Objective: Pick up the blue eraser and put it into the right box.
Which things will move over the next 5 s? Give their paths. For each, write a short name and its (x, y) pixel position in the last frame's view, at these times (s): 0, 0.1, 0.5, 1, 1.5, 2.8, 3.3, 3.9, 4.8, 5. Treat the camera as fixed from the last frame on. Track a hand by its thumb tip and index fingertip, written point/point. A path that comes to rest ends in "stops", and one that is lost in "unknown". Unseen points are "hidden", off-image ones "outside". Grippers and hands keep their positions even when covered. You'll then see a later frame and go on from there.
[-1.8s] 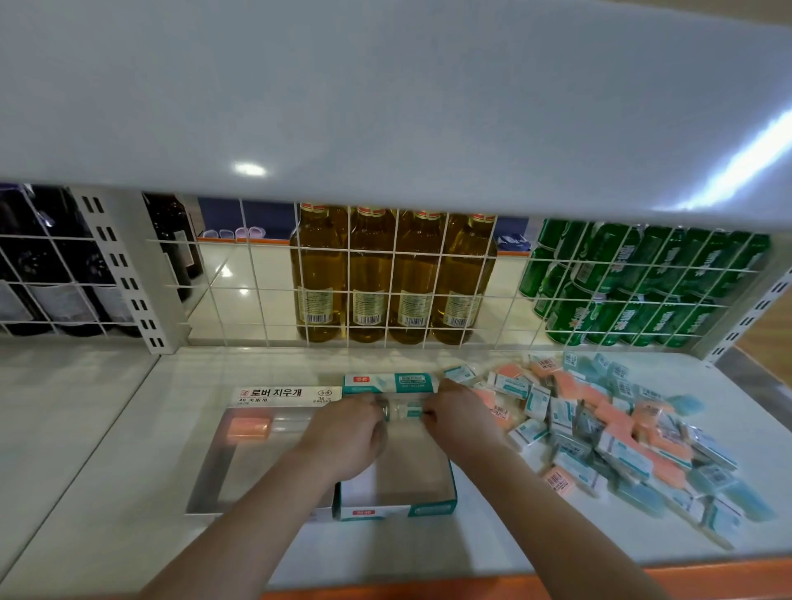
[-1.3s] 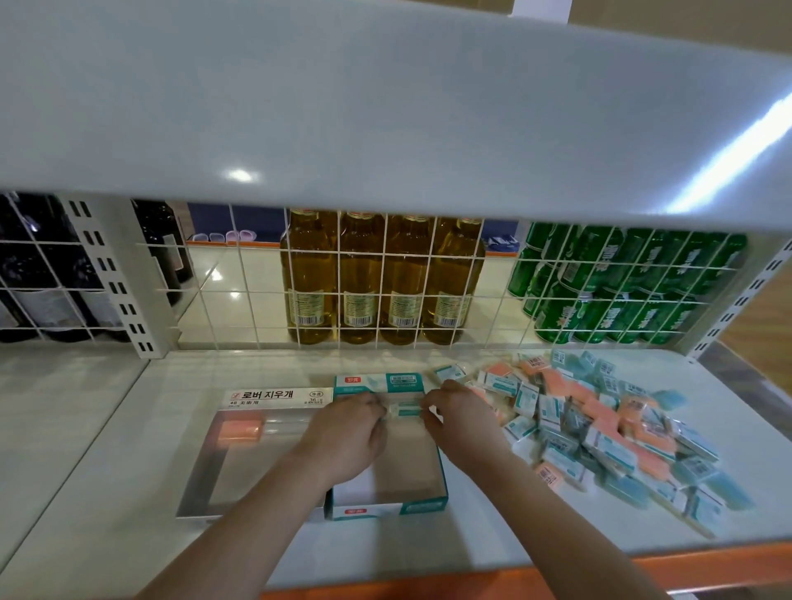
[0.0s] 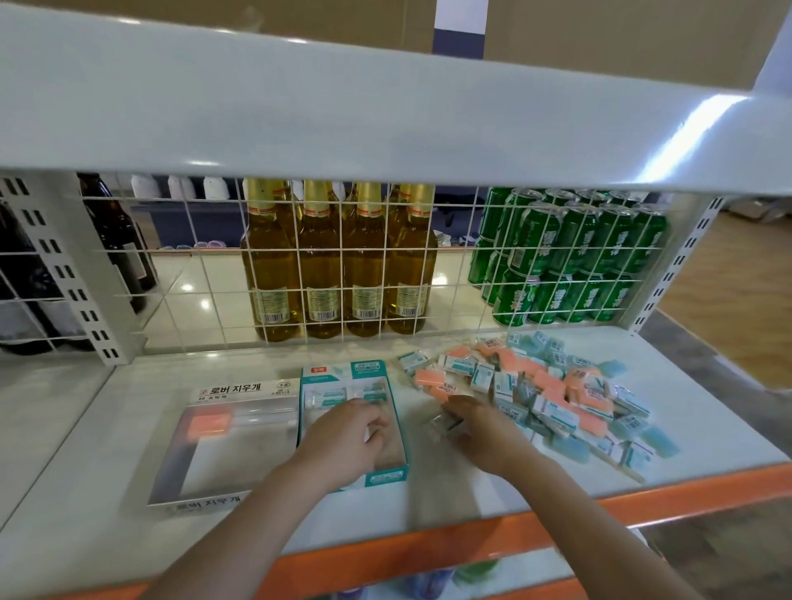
blue eraser in white and teal wrapper: (443, 424) (445, 426) (456, 411) (424, 396) (418, 402) (365, 390) (326, 408) (325, 415) stops
left hand: (387, 422)/(394, 411) (390, 422)/(395, 413) (393, 420)/(403, 403) (400, 408)/(406, 371) (396, 394)/(402, 388) (305, 400)/(305, 374) (309, 406)/(312, 385) (313, 405)/(311, 385) (414, 430)/(418, 414) (426, 438)/(429, 416)
right hand: (458, 426)/(440, 409) (459, 426)/(443, 412) (459, 415)/(454, 400) (445, 396)/(437, 395) (438, 397)/(426, 391) (377, 398)/(377, 388) (339, 401)/(339, 398) (336, 405)/(340, 407) (494, 428)/(479, 418) (514, 451)/(489, 435)

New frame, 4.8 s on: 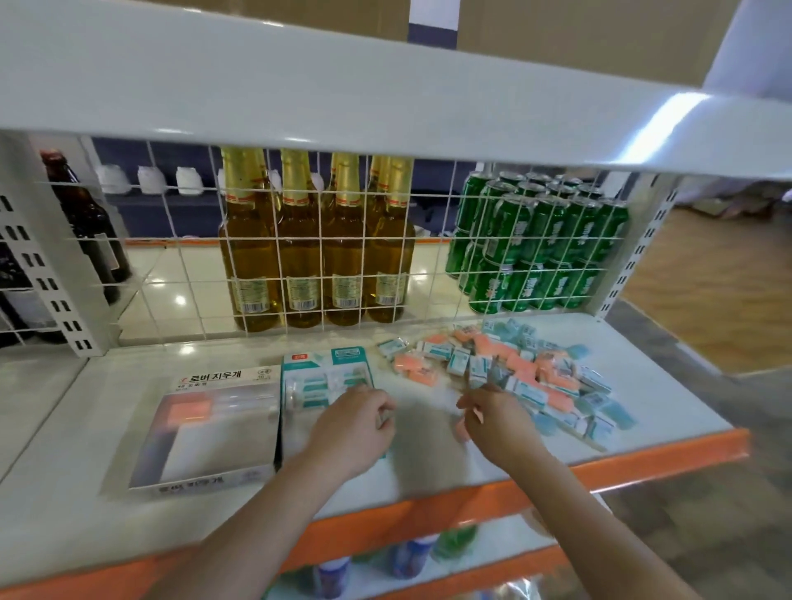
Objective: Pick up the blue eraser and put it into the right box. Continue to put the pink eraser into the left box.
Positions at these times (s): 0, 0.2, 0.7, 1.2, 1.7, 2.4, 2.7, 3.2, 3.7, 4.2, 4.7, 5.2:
pink eraser: (463, 428) (471, 429) (454, 423) (443, 425) (420, 398) (400, 401) (392, 403) (379, 399) (309, 395) (239, 399) (219, 404) (219, 407)
left hand: (393, 410)/(397, 395) (404, 417)/(407, 397) (389, 419)/(395, 401) (385, 419)/(389, 391) (396, 408)/(399, 382) (381, 401)/(383, 390) (376, 401)/(378, 387) (363, 398)/(368, 386) (235, 396)/(245, 383) (159, 416)/(180, 390) (163, 414)/(198, 384) (162, 434)/(176, 408)
right hand: (468, 406)/(455, 398) (487, 427)/(464, 414) (459, 429)/(457, 410) (447, 429)/(442, 415) (435, 392)/(432, 395) (419, 409)/(412, 388) (413, 418)/(404, 389) (403, 407)/(390, 384) (324, 392)/(317, 372) (249, 395)/(243, 394) (234, 390)/(228, 397) (231, 393)/(231, 395)

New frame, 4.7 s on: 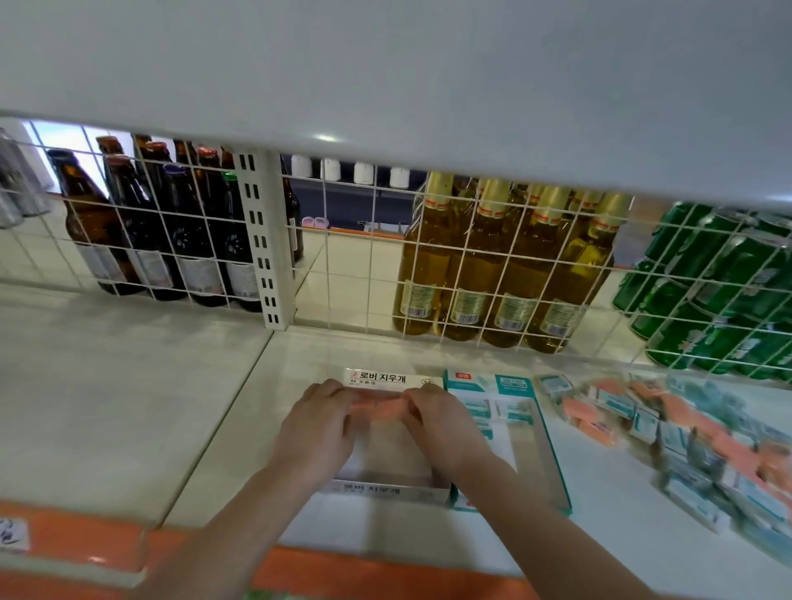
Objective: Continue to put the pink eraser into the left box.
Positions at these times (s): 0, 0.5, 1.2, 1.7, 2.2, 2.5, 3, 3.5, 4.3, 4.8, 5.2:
pink eraser: (582, 411) (582, 411) (582, 411) (582, 411) (582, 411) (581, 409) (582, 406) (563, 418) (562, 438) (576, 429) (548, 426)
left hand: (344, 407)/(373, 384) (336, 424)/(348, 400) (362, 388)/(374, 364) (467, 402)/(471, 390) (525, 425)/(527, 407) (528, 427)/(530, 409) (526, 412)/(527, 394) (539, 410)/(544, 401) (542, 418)/(549, 410) (517, 411)/(525, 404) (527, 425)/(538, 423)
right hand: (407, 400)/(397, 403) (402, 401)/(397, 401) (428, 388)/(424, 384) (557, 411)/(545, 399) (599, 413)/(594, 390) (585, 413)/(582, 414) (581, 415)/(585, 390) (564, 431)/(566, 404) (560, 438)/(565, 421) (576, 420)/(576, 408) (559, 415)/(564, 420)

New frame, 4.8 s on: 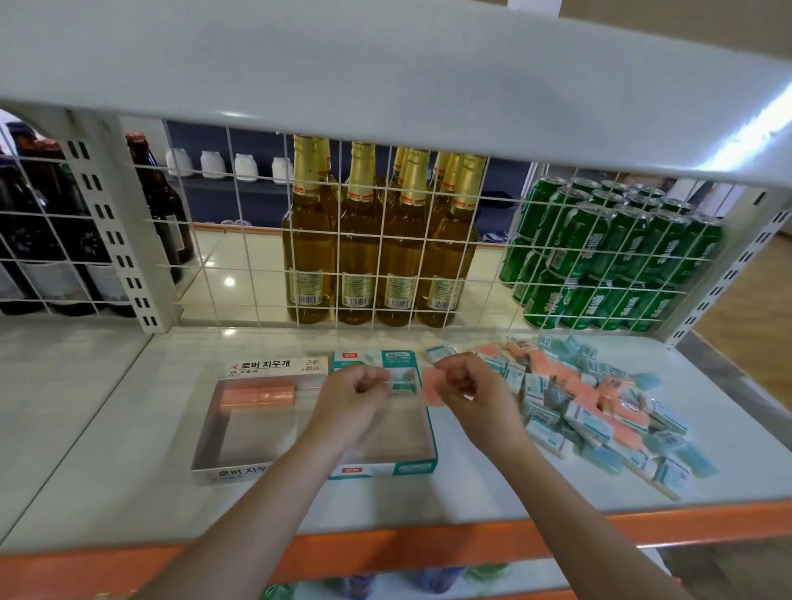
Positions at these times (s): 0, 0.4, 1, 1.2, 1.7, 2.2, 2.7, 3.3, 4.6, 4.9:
pink eraser: (433, 386) (411, 387) (399, 388) (394, 388) (360, 380) (310, 387) (299, 391) (300, 392) (311, 393) (311, 393)
left hand: (387, 379)/(395, 371) (397, 390)/(407, 387) (382, 375)/(386, 374) (375, 375)/(381, 372) (286, 371)/(300, 366) (286, 394)/(280, 414) (291, 392)/(265, 413) (290, 391)/(279, 405) (386, 392)/(394, 384) (407, 398)/(411, 388)
right hand: (438, 379)/(434, 368) (422, 376)/(426, 380) (412, 402)/(413, 376) (407, 402)/(408, 376) (371, 384)/(372, 360) (317, 388)/(320, 375) (320, 382)/(317, 379) (318, 380)/(320, 378) (482, 386)/(478, 379) (477, 397)/(473, 391)

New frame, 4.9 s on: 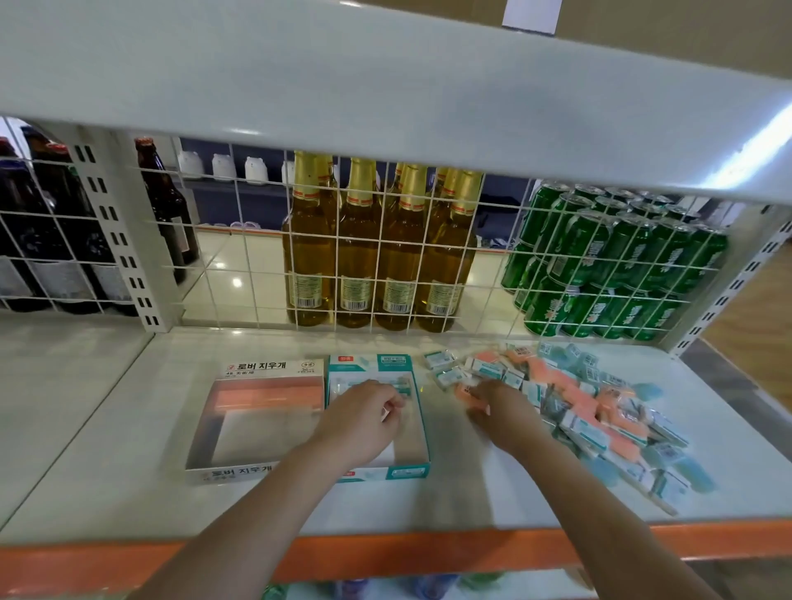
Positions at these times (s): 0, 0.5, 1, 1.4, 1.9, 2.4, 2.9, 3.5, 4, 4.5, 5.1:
pink eraser: (469, 396) (480, 405) (451, 394) (430, 394) (419, 395) (384, 395) (299, 401) (230, 410) (231, 414) stops
left hand: (400, 403)/(405, 393) (405, 404)/(412, 396) (402, 391)/(411, 381) (411, 393)/(416, 377) (401, 392)/(406, 379) (323, 384)/(332, 371) (213, 404)/(217, 393) (214, 412)/(212, 398) (207, 415)/(210, 395) (206, 407)/(212, 387) (315, 395)/(323, 383)
right hand: (472, 403)/(469, 397) (484, 398)/(473, 394) (469, 393)/(452, 379) (454, 404)/(442, 384) (433, 407)/(429, 386) (397, 399)/(394, 374) (302, 396)/(300, 383) (232, 407)/(228, 401) (245, 413)/(246, 419) (249, 403)/(249, 406) (385, 376)/(374, 368)

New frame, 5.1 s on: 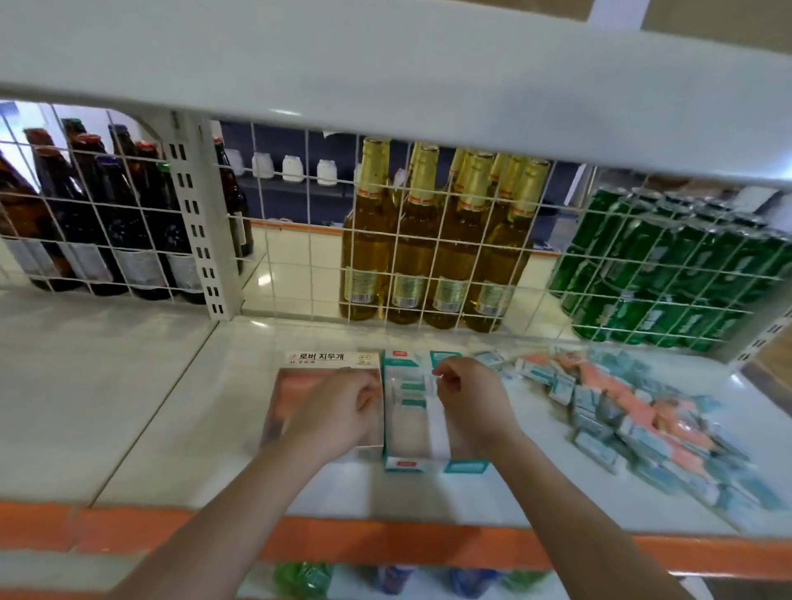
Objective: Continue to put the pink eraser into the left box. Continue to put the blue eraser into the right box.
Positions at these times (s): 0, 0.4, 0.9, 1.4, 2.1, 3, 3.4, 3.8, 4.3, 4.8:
blue eraser in white and teal wrapper: (599, 452) (592, 451) (585, 451) (553, 443) (510, 409) (485, 423) (498, 422) (509, 413) (492, 401) (477, 403)
left hand: (380, 386)/(385, 375) (477, 408)/(484, 397) (504, 418)/(509, 410) (491, 414)/(497, 405) (488, 402)/(498, 377) (468, 401)/(478, 398) (467, 389)/(478, 384) (454, 389)/(465, 382) (472, 403)/(475, 398) (453, 399)/(459, 385)
right hand: (444, 371)/(432, 364) (543, 409)/(530, 396) (593, 442)/(581, 445) (571, 453)/(563, 442) (535, 414)/(528, 412) (506, 433)/(507, 424) (511, 433)/(500, 389) (511, 421)/(520, 398) (512, 399)/(519, 387) (492, 419)/(497, 394)

